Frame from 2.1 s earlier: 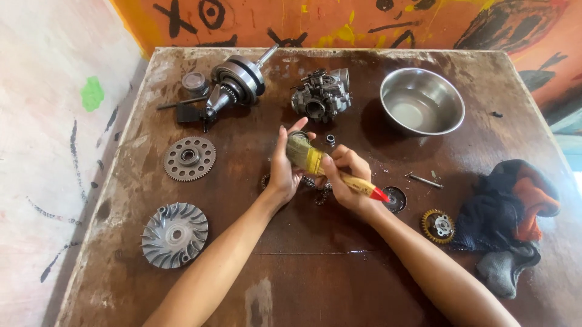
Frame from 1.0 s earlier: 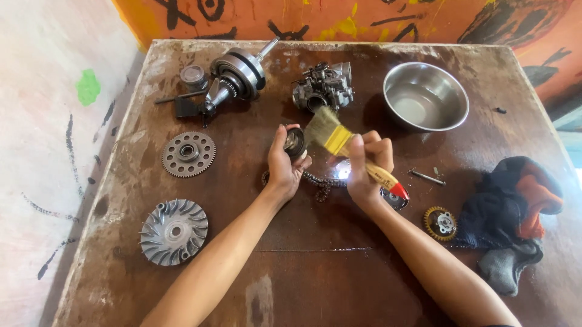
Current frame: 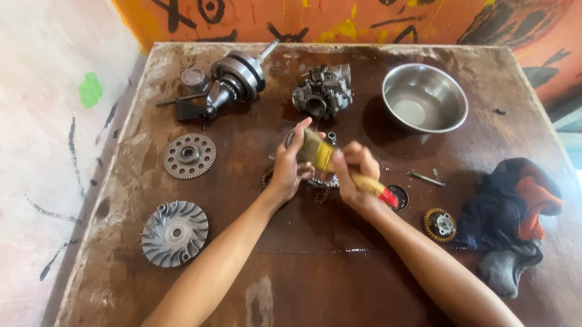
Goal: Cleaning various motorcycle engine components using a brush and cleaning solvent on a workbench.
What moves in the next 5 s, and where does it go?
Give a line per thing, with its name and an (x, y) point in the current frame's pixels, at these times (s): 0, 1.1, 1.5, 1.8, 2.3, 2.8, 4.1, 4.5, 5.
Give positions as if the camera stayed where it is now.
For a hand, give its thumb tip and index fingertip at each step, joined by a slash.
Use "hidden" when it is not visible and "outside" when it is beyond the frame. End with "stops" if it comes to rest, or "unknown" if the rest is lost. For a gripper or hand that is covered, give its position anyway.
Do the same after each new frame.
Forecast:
paintbrush with red-tipped wooden handle: (344, 169) (190, 175) (172, 176) (282, 143) (459, 152) (493, 109) (336, 171) (340, 163) (340, 164)
round silver metal cover: (294, 142) (161, 183) (163, 192) (147, 189) stops
shallow metal cup with dark inside: (396, 197) (396, 197) (396, 197) (396, 197) (399, 181) (390, 137) (298, 148) (303, 138) (307, 135)
left hand: (300, 128)/(311, 120) (140, 182)/(142, 172) (147, 192)/(144, 180) (237, 149)/(228, 126) (409, 193)/(403, 160) (402, 144)/(391, 138) (267, 122)/(310, 116) (269, 121)/(313, 120) (290, 119)/(314, 114)
right hand: (336, 153)/(345, 162) (154, 178)/(176, 188) (165, 182)/(177, 178) (252, 123)/(271, 139) (455, 122)/(452, 143) (484, 90)/(486, 104) (335, 151)/(340, 161) (336, 151)/(343, 162) (343, 149)/(347, 158)

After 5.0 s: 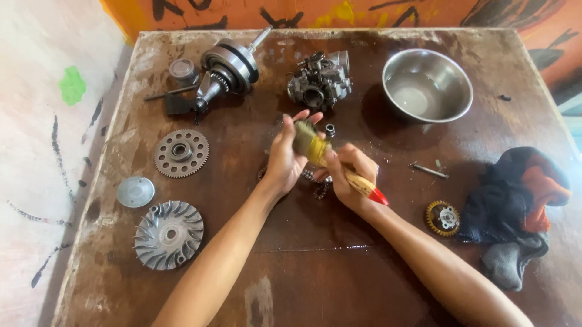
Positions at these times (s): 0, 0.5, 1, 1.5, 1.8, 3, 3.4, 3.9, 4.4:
paintbrush with red-tipped wooden handle: (337, 163) (342, 158) (348, 158) (344, 161) (346, 161) (344, 168) (356, 155) (354, 155) (348, 161)
left hand: (285, 116)/(311, 109) (286, 119)/(308, 109) (285, 120)/(312, 110) (286, 120)/(313, 111) (284, 124)/(310, 119) (284, 122)/(311, 114) (291, 123)/(316, 116) (292, 121)/(318, 117) (296, 123)/(321, 117)

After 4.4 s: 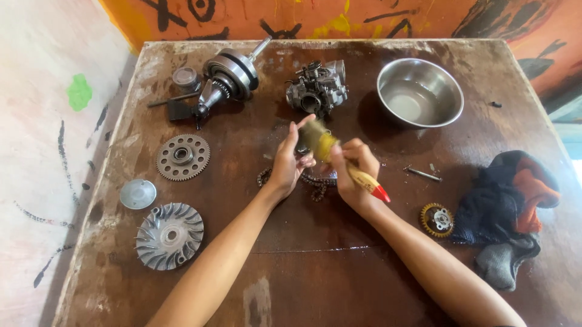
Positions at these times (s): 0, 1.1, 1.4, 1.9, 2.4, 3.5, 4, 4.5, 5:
paintbrush with red-tipped wooden handle: (343, 162) (345, 172) (353, 159) (344, 165) (341, 166) (333, 179) (331, 185) (338, 173) (335, 167)
left hand: (293, 126)/(317, 121) (282, 125)/(299, 123) (280, 125)/(298, 123) (264, 120)/(318, 120) (267, 132)/(306, 152) (279, 125)/(308, 114) (284, 126)/(308, 113) (286, 126)/(311, 115) (275, 123)/(309, 124)
right hand: (335, 152)/(344, 159) (343, 153)/(352, 160) (343, 152)/(353, 158) (335, 159)/(343, 163) (333, 158)/(343, 163) (331, 162)/(341, 168) (330, 169)/(341, 173) (330, 162)/(341, 168) (326, 160)/(333, 165)

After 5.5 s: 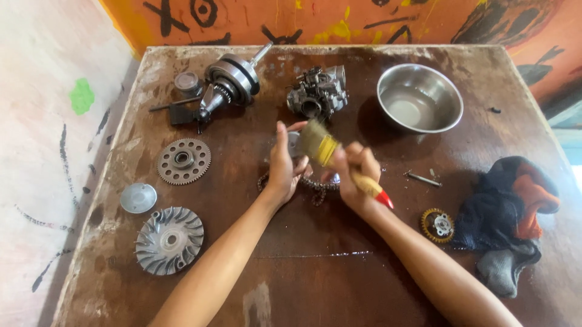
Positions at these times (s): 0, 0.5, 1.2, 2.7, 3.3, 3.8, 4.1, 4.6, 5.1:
paintbrush with red-tipped wooden handle: (344, 164) (345, 165) (346, 163) (358, 153) (443, 96) (339, 157) (337, 167) (331, 173) (337, 168)
left hand: (278, 124)/(310, 124) (280, 123)/(311, 125) (289, 129)/(309, 114) (297, 127)/(313, 128) (293, 130)/(308, 136) (283, 119)/(311, 117) (285, 121)/(310, 116) (282, 122)/(308, 114) (279, 122)/(305, 115)
right hand: (340, 156)/(348, 163) (340, 159)/(347, 166) (334, 159)/(344, 166) (343, 142)/(356, 149) (429, 87)/(444, 96) (335, 137)/(350, 147) (323, 157)/(335, 164) (319, 166)/(330, 171) (335, 149)/(345, 154)

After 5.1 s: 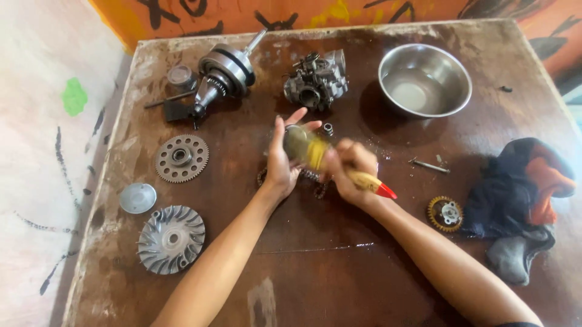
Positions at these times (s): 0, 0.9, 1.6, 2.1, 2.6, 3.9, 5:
paintbrush with red-tipped wooden handle: (338, 165) (350, 152) (350, 154) (349, 153) (350, 149) (341, 165) (341, 170)
left hand: (276, 119)/(304, 110) (270, 119)/(315, 115) (280, 120)/(312, 107) (285, 117)/(312, 105) (275, 117)/(304, 113) (277, 125)/(313, 120) (280, 126)/(296, 130)
right hand: (336, 146)/(346, 150) (343, 143)/(353, 149) (340, 148)/(349, 155) (341, 146)/(350, 155) (343, 140)/(351, 146) (340, 146)/(348, 153) (327, 167)/(335, 172)

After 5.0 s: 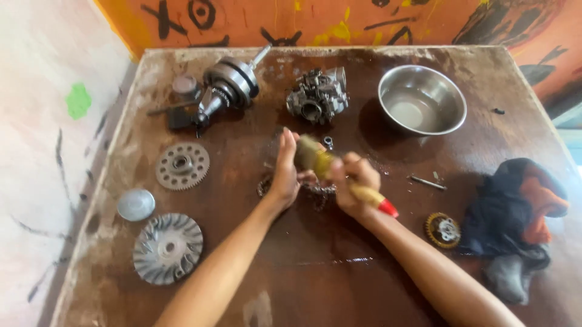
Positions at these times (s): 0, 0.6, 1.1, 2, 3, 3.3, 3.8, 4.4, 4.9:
paintbrush with red-tipped wooden handle: (344, 176) (348, 167) (339, 177) (347, 163) (351, 158) (352, 160) (348, 164) (336, 173) (333, 174)
left hand: (285, 132)/(300, 136) (296, 127)/(301, 133) (292, 130)/(302, 131) (287, 129)/(315, 125) (291, 129)/(315, 123) (294, 129)/(317, 121) (289, 130)/(317, 124) (284, 128)/(309, 120) (280, 130)/(305, 122)
right hand: (331, 173)/(338, 178) (344, 153)/(352, 160) (339, 157)/(346, 165) (337, 155)/(345, 165) (340, 152)/(349, 159) (347, 147)/(353, 155) (341, 150)/(348, 158) (334, 154)/(341, 165) (328, 158)/(335, 166)

